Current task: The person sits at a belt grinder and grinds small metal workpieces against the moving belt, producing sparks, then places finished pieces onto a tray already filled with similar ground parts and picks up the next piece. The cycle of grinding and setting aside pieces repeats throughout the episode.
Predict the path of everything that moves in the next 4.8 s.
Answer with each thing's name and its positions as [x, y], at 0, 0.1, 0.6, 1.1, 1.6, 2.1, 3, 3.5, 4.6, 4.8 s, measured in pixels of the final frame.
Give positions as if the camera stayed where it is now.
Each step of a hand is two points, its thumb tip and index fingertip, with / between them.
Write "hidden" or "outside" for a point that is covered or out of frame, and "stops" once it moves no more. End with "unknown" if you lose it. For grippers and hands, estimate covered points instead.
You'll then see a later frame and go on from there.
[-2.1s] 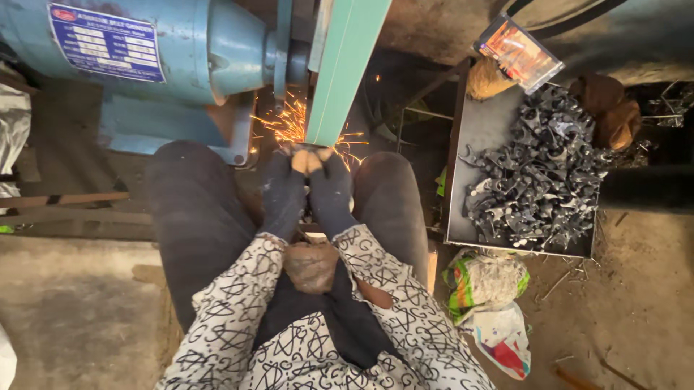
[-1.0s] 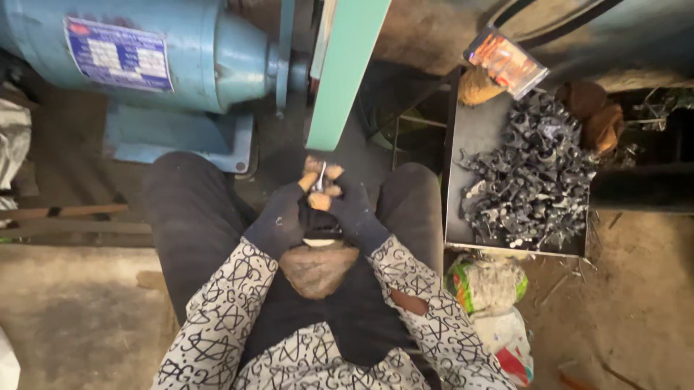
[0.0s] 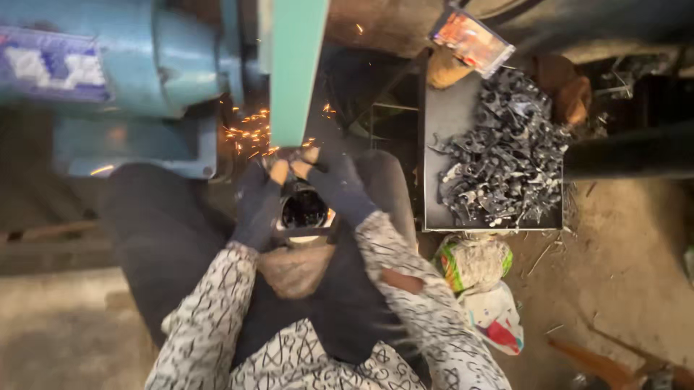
small forked metal workpiece: hidden hidden [360, 139] [290, 150] [299, 147] [266, 146] [300, 152] [285, 152] [289, 154] [291, 171]
left hand: [286, 166]/[284, 162] [308, 183]/[302, 172] [315, 183]/[317, 179] [289, 157]/[296, 157] [300, 160]/[299, 158] [260, 148]/[261, 151] [301, 154]/[308, 163] [288, 156]/[293, 158] [276, 157]/[290, 155] [287, 173]/[290, 170]
right hand: [311, 164]/[312, 156] [369, 150]/[373, 138] [371, 146]/[374, 140] [299, 158]/[294, 157] [311, 146]/[307, 139] [271, 157]/[269, 151] [306, 165]/[302, 167] [289, 161]/[281, 156] [285, 164]/[273, 150] [282, 196]/[275, 163]

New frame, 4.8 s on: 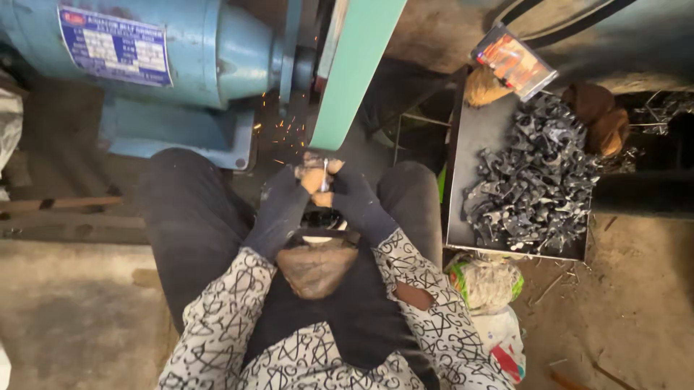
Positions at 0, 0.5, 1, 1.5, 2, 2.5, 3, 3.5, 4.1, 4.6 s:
small forked metal workpiece: [323, 173] [321, 155] [322, 162] [322, 155] hidden hidden hidden hidden hidden hidden
small forked metal workpiece: hidden hidden hidden hidden [486, 140] [311, 184] [332, 153] [327, 160] [301, 149] [318, 170]
left hand: [319, 174]/[322, 172] [306, 167]/[331, 168] [315, 160]/[318, 162] [314, 159]/[312, 159] [351, 197]/[344, 191] [312, 180]/[313, 174] [333, 160]/[332, 160] [317, 163]/[318, 157] [294, 152]/[297, 149] [325, 165]/[326, 169]
right hand: [312, 196]/[308, 163] [317, 172]/[314, 162] [320, 179]/[318, 162] [324, 166]/[323, 161] [485, 142]/[492, 135] [316, 195]/[319, 181] [342, 156]/[343, 152] [330, 166]/[328, 165] [304, 156]/[302, 150] [327, 178]/[322, 184]

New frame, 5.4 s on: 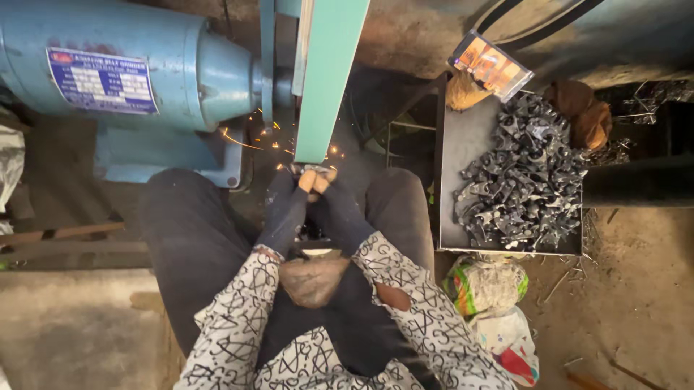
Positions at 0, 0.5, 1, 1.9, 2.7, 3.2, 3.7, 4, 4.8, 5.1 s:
small forked metal workpiece: [311, 168] [293, 176] [312, 171] [309, 167] hidden hidden hidden hidden hidden hidden
small forked metal workpiece: hidden hidden hidden hidden hidden [465, 140] [335, 183] [302, 188] [328, 161] [323, 171]
left hand: [311, 171]/[314, 170] [295, 178]/[302, 176] [295, 175]/[307, 168] [300, 168]/[317, 166] [337, 213]/[327, 199] [338, 220]/[330, 208] [321, 183]/[324, 187] [297, 185]/[305, 184] [333, 167]/[333, 170] [315, 179]/[314, 171]
right hand: [314, 174]/[309, 170] [309, 183]/[305, 170] [307, 182]/[297, 167] [306, 174]/[299, 172] [440, 154]/[448, 148] [455, 147]/[455, 132] [339, 185]/[351, 171] [310, 202]/[316, 188] [335, 144]/[333, 136] [331, 180]/[329, 172]

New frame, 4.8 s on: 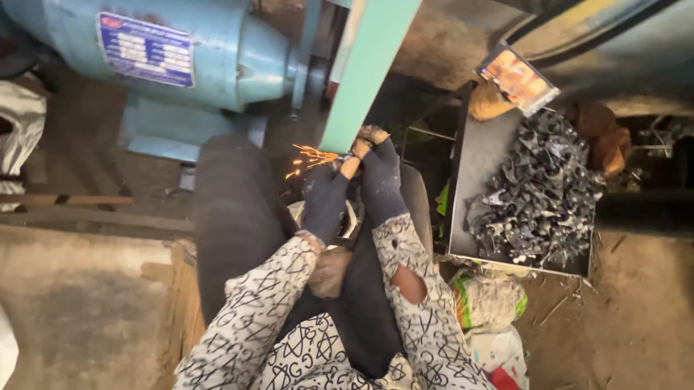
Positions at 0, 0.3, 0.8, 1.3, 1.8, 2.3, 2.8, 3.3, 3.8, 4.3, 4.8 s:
small forked metal workpiece: [349, 155] [343, 165] [317, 156] [322, 184] [344, 167] [330, 159] [320, 158] [334, 173] [333, 182] [328, 160] [330, 159]
left hand: [354, 162]/[353, 165] [335, 171]/[334, 164] [309, 155]/[313, 152] [317, 167]/[325, 176] [342, 165]/[346, 174] [330, 161]/[333, 164] [318, 164]/[321, 162] [322, 172]/[331, 170] [324, 176]/[332, 182] [320, 164]/[340, 166] [324, 164]/[324, 166]
right hand: [358, 139]/[357, 131] [349, 174]/[349, 166] [320, 166]/[318, 161] [337, 182]/[341, 172] [343, 172]/[340, 178] [329, 170]/[322, 166] [325, 163]/[323, 164] [323, 188]/[319, 166] [321, 205]/[327, 172] [330, 167]/[322, 164] [330, 168]/[326, 166]

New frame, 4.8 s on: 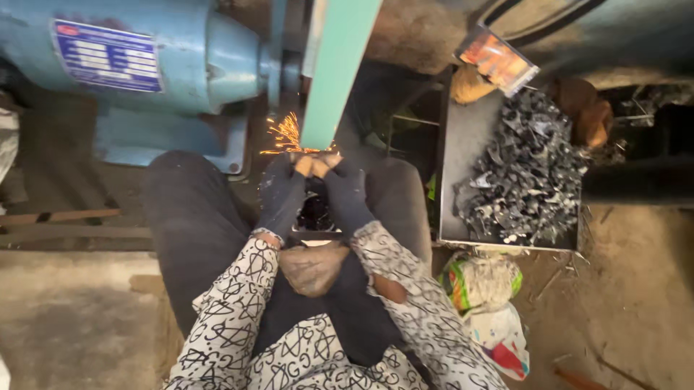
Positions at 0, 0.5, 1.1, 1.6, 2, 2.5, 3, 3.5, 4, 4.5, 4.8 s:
small forked metal workpiece: hidden [467, 172] [308, 172] [315, 164] [316, 153] [328, 155] [296, 150] [312, 179] [326, 158] [317, 156] [302, 153]
left hand: [307, 160]/[307, 162] [342, 203]/[333, 188] [299, 172]/[303, 163] [312, 164]/[320, 168] [314, 158]/[319, 158] [324, 160]/[321, 158] [288, 146]/[290, 146] [306, 168]/[303, 166] [327, 157]/[327, 166] [315, 158]/[321, 156] [295, 159]/[297, 152]
right hand: [313, 164]/[308, 162] [459, 198]/[456, 170] [312, 190]/[321, 170] [320, 172]/[315, 176] [323, 162]/[321, 160] [334, 157]/[331, 149] [296, 162]/[294, 158] [317, 183]/[317, 179] [326, 162]/[326, 165] [317, 161]/[309, 155] [305, 163]/[299, 161]

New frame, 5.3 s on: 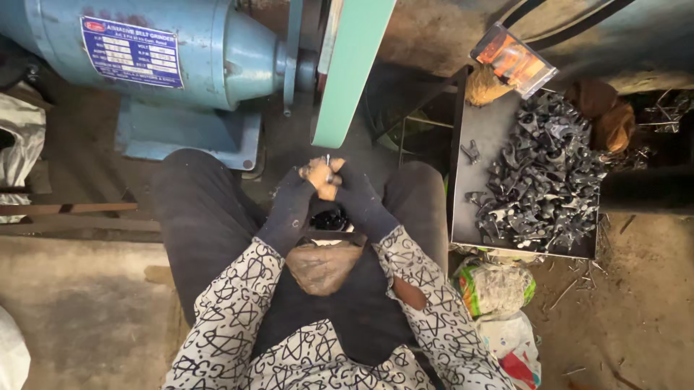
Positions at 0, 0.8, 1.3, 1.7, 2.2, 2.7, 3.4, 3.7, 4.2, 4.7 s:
small forked metal workpiece: [327, 166] [325, 172] [323, 157] [324, 152] hidden hidden hidden hidden hidden hidden
small forked metal workpiece: [471, 153] [471, 153] [471, 153] [471, 153] [471, 153] [471, 153] [476, 152] [482, 149] [341, 182] [335, 156]
left hand: [320, 168]/[330, 163] [308, 174]/[323, 171] [327, 175]/[327, 153] [319, 158]/[319, 157] [352, 199]/[341, 179] [350, 207]/[342, 192] [353, 207]/[345, 188] [354, 205]/[345, 192] [335, 184]/[340, 171] [329, 156]/[338, 158]
right hand: [320, 190]/[315, 165] [317, 188]/[312, 163] [322, 165]/[316, 159] [326, 161]/[322, 157] [473, 132]/[484, 123] [531, 84]/[539, 78] [465, 160]/[484, 141] [473, 159]/[480, 147] [336, 179]/[347, 171] [333, 163]/[326, 165]

